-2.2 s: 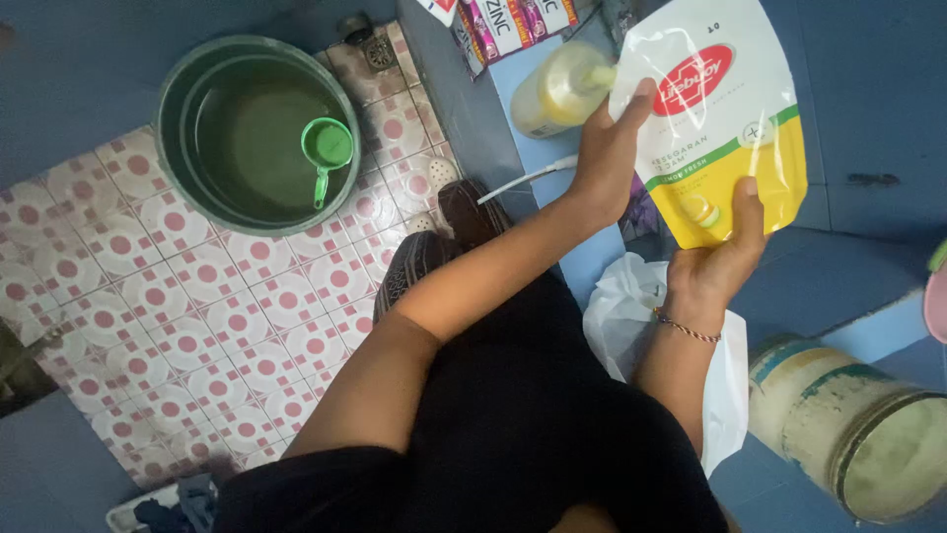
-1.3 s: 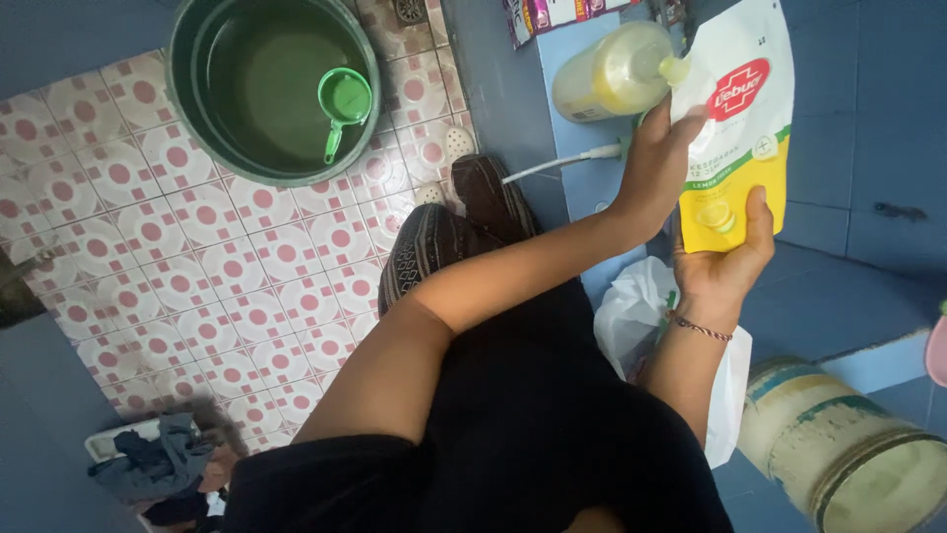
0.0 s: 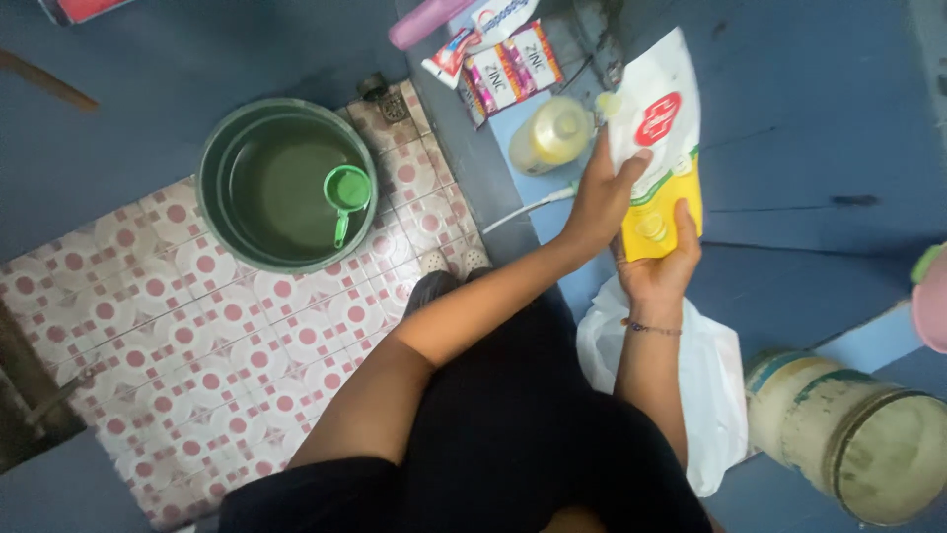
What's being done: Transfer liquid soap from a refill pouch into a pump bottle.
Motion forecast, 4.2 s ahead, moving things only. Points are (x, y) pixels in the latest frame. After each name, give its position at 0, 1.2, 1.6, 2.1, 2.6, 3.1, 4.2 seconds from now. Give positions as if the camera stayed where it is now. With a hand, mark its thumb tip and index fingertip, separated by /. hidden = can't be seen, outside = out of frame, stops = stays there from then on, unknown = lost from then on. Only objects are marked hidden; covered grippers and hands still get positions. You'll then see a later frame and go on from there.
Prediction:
white and yellow Lifebuoy soap refill pouch: (658, 148) (732, 173) (710, 185) (697, 180) (726, 141) (702, 173) (727, 176)
left hand: (644, 151)/(635, 114) (663, 141)/(695, 146) (696, 185)/(691, 155) (695, 166)/(696, 149) (709, 118)/(708, 92) (642, 156)/(657, 138) (629, 149)/(659, 125)
right hand: (685, 202)/(661, 178) (782, 256)/(764, 214) (749, 248)/(725, 211) (725, 237)/(690, 206) (752, 191)/(727, 154) (778, 225)/(766, 189) (802, 234)/(820, 212)

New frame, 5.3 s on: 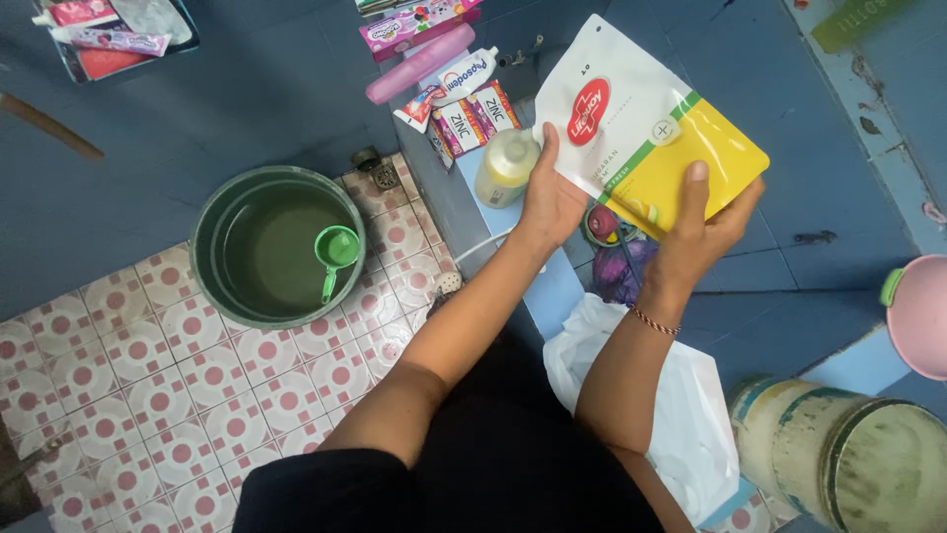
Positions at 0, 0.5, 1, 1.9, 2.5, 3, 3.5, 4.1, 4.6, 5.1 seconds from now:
right hand: (702, 164)/(727, 152) (704, 164)/(733, 152) (702, 160)/(730, 149) (702, 163)/(738, 149) (701, 165)/(732, 153) (708, 164)/(737, 151) (701, 164)/(734, 151) (709, 160)/(737, 150) (699, 175)/(722, 166) (692, 174)/(706, 165)

